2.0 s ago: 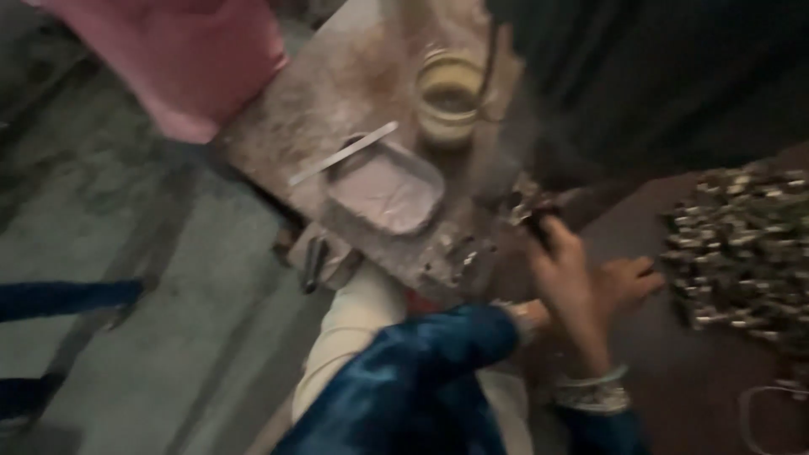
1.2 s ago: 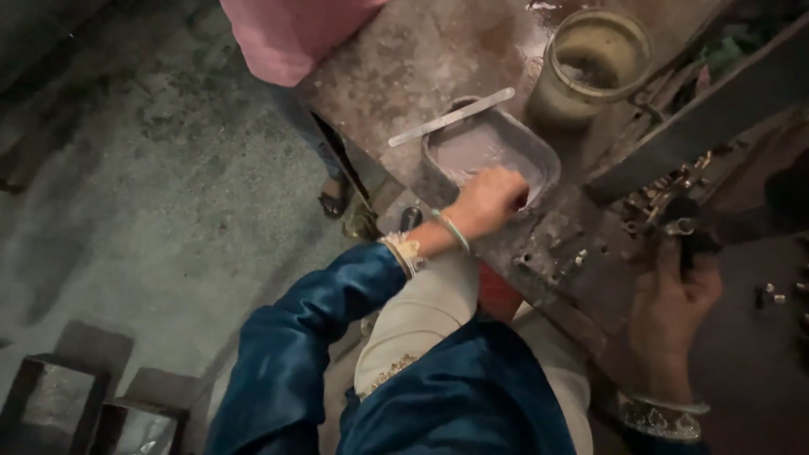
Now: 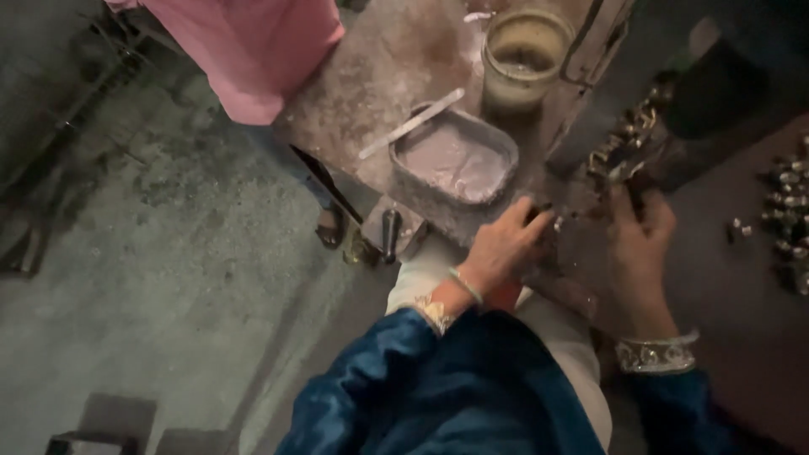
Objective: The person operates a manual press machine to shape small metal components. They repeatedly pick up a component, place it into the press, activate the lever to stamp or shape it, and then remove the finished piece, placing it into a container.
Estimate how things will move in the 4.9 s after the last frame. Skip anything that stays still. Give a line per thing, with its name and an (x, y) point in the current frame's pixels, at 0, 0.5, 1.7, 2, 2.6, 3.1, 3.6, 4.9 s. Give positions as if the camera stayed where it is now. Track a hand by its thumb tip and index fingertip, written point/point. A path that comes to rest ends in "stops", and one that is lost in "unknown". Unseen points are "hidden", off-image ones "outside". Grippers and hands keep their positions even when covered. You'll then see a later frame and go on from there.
dark hand-held clamp tool: (636, 187) (648, 181) (580, 255) (585, 230) (646, 187) (618, 174) (643, 169) (644, 196)
small metal fitting: (624, 171) (635, 166) (545, 238) (522, 120) hidden hidden hidden hidden
small metal fitting: (544, 216) hidden hidden hidden (641, 167) (598, 160) (616, 163) (636, 181)
small metal fitting: hidden hidden hidden hidden hidden (725, 211) (573, 312) (492, 195)
left hand: (542, 246)/(547, 216) (539, 215)/(550, 196) (535, 223)/(541, 208) (522, 128)/(523, 108) (624, 180)/(631, 150) (715, 231)/(757, 212) (580, 309)/(591, 301) (490, 216)/(498, 207)
right hand: (620, 187)/(620, 193) (631, 180)/(628, 181) (572, 275)/(573, 257) (594, 261)/(577, 237) (630, 190)/(628, 176) (599, 182)/(590, 164) (626, 185)/(613, 170) (635, 206)/(654, 204)

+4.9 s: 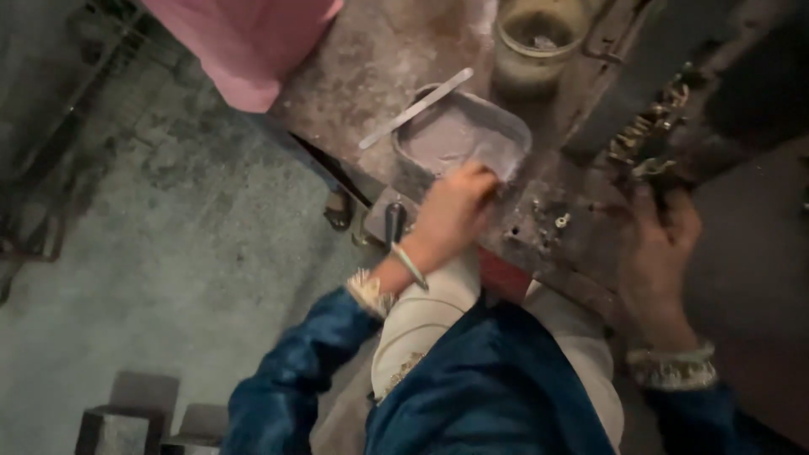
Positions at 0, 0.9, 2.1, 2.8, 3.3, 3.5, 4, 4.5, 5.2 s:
dark hand-held clamp tool: (660, 185) (652, 184) (656, 159) (647, 198) (597, 246) (584, 218) (632, 196) (637, 167) (638, 161)
small metal fitting: (651, 168) (640, 166) (644, 142) (591, 193) (557, 226) (526, 34) hidden hidden hidden
small metal fitting: (493, 185) (516, 239) (534, 186) hidden hidden hidden (618, 179) (609, 158) (609, 153)
left hand: (490, 206)/(499, 197) (521, 245)/(519, 232) (535, 193)/(536, 170) (603, 198)/(633, 167) (550, 209)/(564, 191) (522, 62)/(520, 24) (616, 197)/(617, 165) (605, 295)/(633, 276) (576, 305)/(586, 295)
right hand: (649, 195)/(670, 193) (636, 188)/(645, 198) (632, 171)/(632, 181) (630, 209)/(622, 199) (581, 276)/(584, 258) (585, 259)/(579, 234) (614, 202)/(613, 179) (613, 177)/(605, 168) (617, 175)/(607, 156)

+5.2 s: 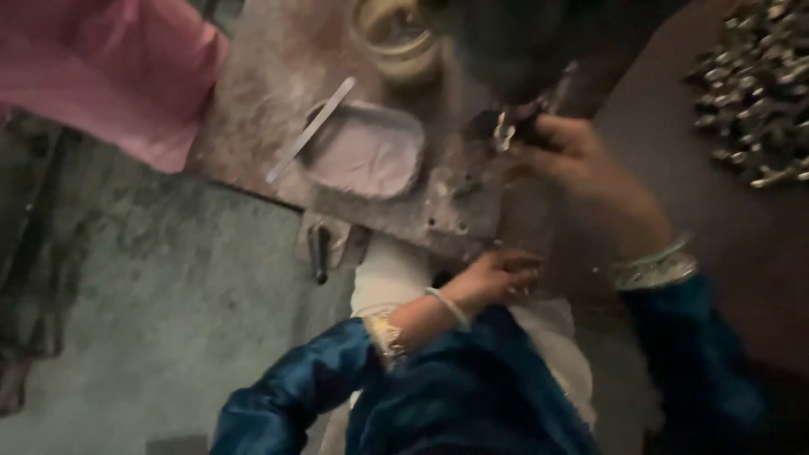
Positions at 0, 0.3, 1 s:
small metal fitting: (503, 131) (508, 126) (516, 118)
small metal fitting: (521, 286) (488, 220) (474, 203)
left hand: (533, 275)/(543, 262) (477, 251)/(497, 233) (546, 206)/(547, 199)

